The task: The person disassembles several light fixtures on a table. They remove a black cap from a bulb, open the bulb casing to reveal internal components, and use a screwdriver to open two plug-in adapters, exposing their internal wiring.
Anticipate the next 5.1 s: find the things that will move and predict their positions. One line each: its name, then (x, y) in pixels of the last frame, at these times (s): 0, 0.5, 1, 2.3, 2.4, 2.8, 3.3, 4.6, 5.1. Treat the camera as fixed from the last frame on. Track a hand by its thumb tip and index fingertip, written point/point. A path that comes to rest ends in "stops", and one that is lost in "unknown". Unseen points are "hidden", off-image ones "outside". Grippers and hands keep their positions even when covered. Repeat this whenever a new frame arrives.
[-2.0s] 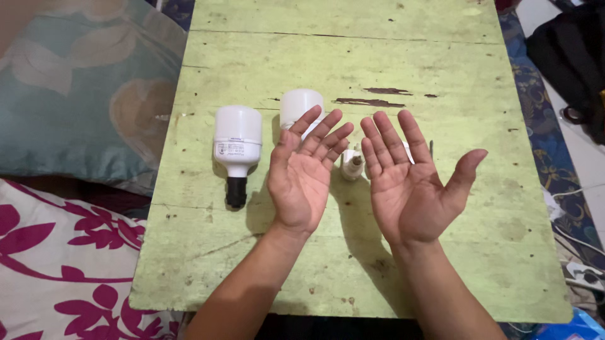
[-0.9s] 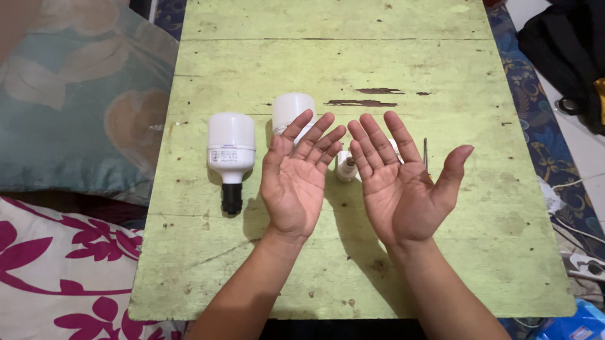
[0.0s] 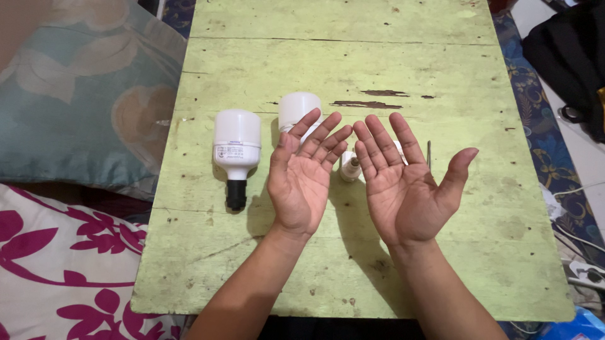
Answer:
white LED bulb with metal screw base: (236, 144) (236, 144) (236, 144) (236, 144) (236, 144) (236, 141) (242, 134) (293, 152) (296, 147)
black lamp socket body: (236, 190) (236, 190) (236, 190) hidden hidden hidden (251, 200) (334, 196) (338, 193)
black socket end cap: (235, 203) (235, 203) (235, 203) hidden hidden hidden (254, 215) (348, 207) (352, 202)
left hand: (284, 138)/(317, 111) (282, 137)/(317, 110) (279, 136)/(314, 108) (236, 154)/(202, 130) (246, 162)/(197, 129) (261, 161)/(197, 126) (250, 159)/(205, 115) (305, 179)/(282, 138) (306, 188)/(272, 122)
right hand: (479, 155)/(389, 116) (483, 150)/(390, 115) (479, 150)/(387, 116) (349, 157)/(337, 140) (331, 163)/(322, 148) (282, 180)/(279, 167) (290, 194)/(288, 173) (334, 209)/(324, 198) (336, 206)/(337, 178)

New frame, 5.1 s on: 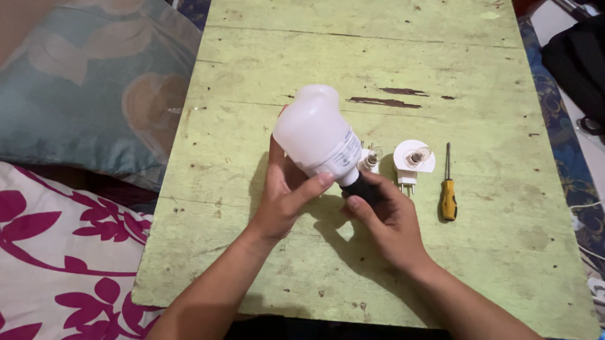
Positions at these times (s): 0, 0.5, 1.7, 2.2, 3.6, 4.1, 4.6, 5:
white LED bulb with metal screw base: (317, 140) (311, 138) (304, 135) (303, 134) (248, 118) (246, 125) stops
black lamp socket body: (356, 188) (358, 183) (351, 189) (348, 190) (331, 197) (325, 201) stops
black socket end cap: (371, 197) (371, 194) (362, 204) (359, 203) (347, 202) (340, 205) stops
left hand: (328, 180)/(295, 113) (328, 175)/(305, 121) (321, 173)/(295, 117) (318, 169)/(293, 117) (267, 137)/(219, 93) (263, 143)/(219, 104) (264, 145)/(223, 111) (264, 146)/(219, 109)
right hand: (354, 201)/(354, 174) (361, 195)/(362, 179) (375, 188)/(356, 180) (350, 213)/(371, 178) (339, 214)/(341, 190) (335, 218)/(338, 194) stops

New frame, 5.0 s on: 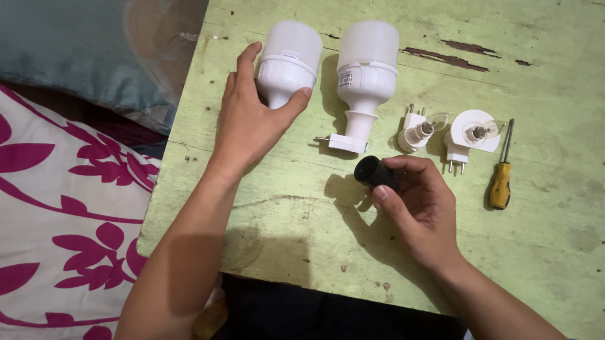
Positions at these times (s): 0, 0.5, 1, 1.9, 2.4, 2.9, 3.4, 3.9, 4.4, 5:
black lamp socket body: (372, 172) (371, 172) (372, 172) (407, 150) (424, 137) (416, 155) (417, 146) (407, 137) (401, 135) (411, 146)
black socket end cap: (389, 179) (388, 180) (389, 180) (419, 163) (447, 152) (437, 164) (442, 154) (432, 144) (427, 142) (436, 156)
left hand: (305, 97)/(253, 42) (305, 93)/(254, 40) (306, 93)/(249, 39) (405, 146)/(406, 85) (459, 145)/(444, 119) (438, 159)/(428, 137) (430, 144)/(419, 128) (420, 130)/(409, 120) (413, 127)/(404, 114) (429, 141)/(423, 130)
right hand: (380, 192)/(387, 165) (381, 192)/(388, 165) (380, 193)/(388, 165) (417, 174)/(418, 140) (455, 154)/(437, 132) (438, 171)/(421, 144) (585, 189)/outside outside outside (452, 161)/(430, 139)

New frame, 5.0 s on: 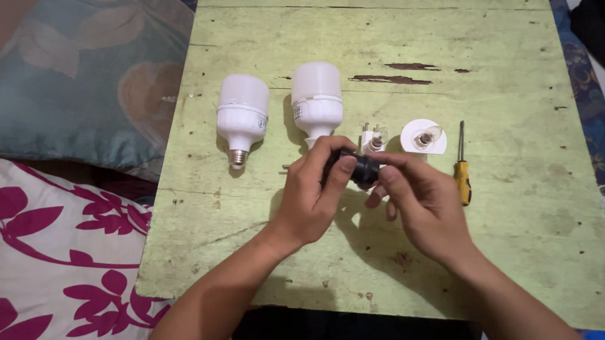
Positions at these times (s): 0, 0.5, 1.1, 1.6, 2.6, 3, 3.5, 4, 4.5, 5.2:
black lamp socket body: (346, 165) (349, 165) (349, 166) (351, 166) (350, 168) (353, 174) (338, 166) (324, 162) (348, 159) (343, 166)
black socket end cap: (369, 171) (372, 170) (371, 171) (373, 171) (374, 175) (376, 180) (374, 174) (378, 172) (382, 173) (373, 177)
left hand: (350, 160)/(351, 151) (355, 163)/(351, 152) (356, 162)/(353, 153) (360, 165)/(355, 152) (359, 163)/(352, 158) (370, 180)/(354, 158) (327, 147)/(337, 156) (303, 124)/(343, 161) (350, 167)/(349, 147) (351, 184)/(347, 140)
right hand: (385, 173)/(368, 157) (380, 177)/(367, 157) (375, 178)/(369, 151) (383, 174)/(365, 160) (369, 194)/(374, 161) (408, 187)/(380, 149) (371, 192)/(380, 159) (403, 166)/(372, 149) (395, 188)/(384, 151) (365, 193)/(380, 157)

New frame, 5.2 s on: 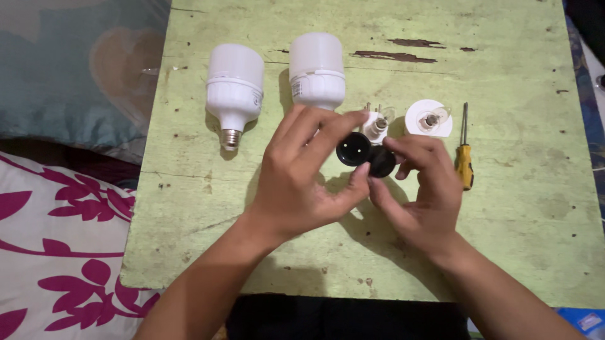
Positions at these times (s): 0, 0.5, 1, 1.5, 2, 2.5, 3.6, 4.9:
black lamp socket body: (354, 149) (211, 164) (205, 173) (214, 168) (219, 168) (225, 169) stops
black socket end cap: (380, 161) (296, 182) (254, 170) (244, 170) (251, 172) stops
white LED bulb body with plug adapter: (318, 91) (318, 91) (318, 91) (318, 91) (318, 91) (318, 91) (338, 100) (406, 171)
frosted white bulb dome: (316, 53) (316, 53) (316, 53) (316, 53) (316, 53) (316, 53) (341, 60) (457, 133)
left hand: (361, 168)/(361, 120) (226, 178)/(194, 138) (222, 184)/(197, 131) (231, 182)/(190, 133) (276, 173)/(257, 155) (357, 115)/(314, 50) (343, 122)/(321, 65) (402, 192)/(414, 126)
right hand: (372, 179)/(391, 140) (298, 198)/(292, 168) (255, 184)/(244, 157) (245, 186)/(239, 157) (333, 182)/(335, 169) (363, 178)/(368, 167) (363, 177)/(365, 161) (381, 197)/(516, 127)

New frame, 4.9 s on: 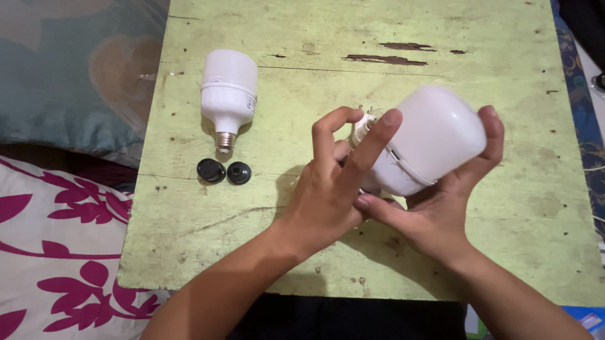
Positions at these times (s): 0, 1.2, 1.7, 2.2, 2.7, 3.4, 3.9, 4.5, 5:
white LED bulb body with plug adapter: (386, 170) (423, 156) (394, 160) (388, 161) (394, 160) (392, 161) (393, 167) (394, 185) (268, 79)
frosted white bulb dome: (435, 132) (490, 113) (457, 119) (451, 125) (464, 127) (464, 133) (513, 141) (519, 168) (425, 105)
left hand: (385, 191)/(386, 126) (404, 183)/(404, 140) (401, 181)/(382, 122) (406, 173)/(382, 131) (412, 177)/(386, 130) (409, 178)/(382, 131) (398, 192)/(395, 134) (379, 207)/(399, 144) (253, 126)/(247, 60)
right hand: (364, 197)/(487, 125) (463, 177)/(559, 110) (440, 172)/(520, 112) (449, 175)/(508, 112) (461, 179)/(523, 114) (457, 184)/(517, 127) (473, 192)/(548, 141) (476, 201)/(569, 164) (398, 144)/(483, 91)

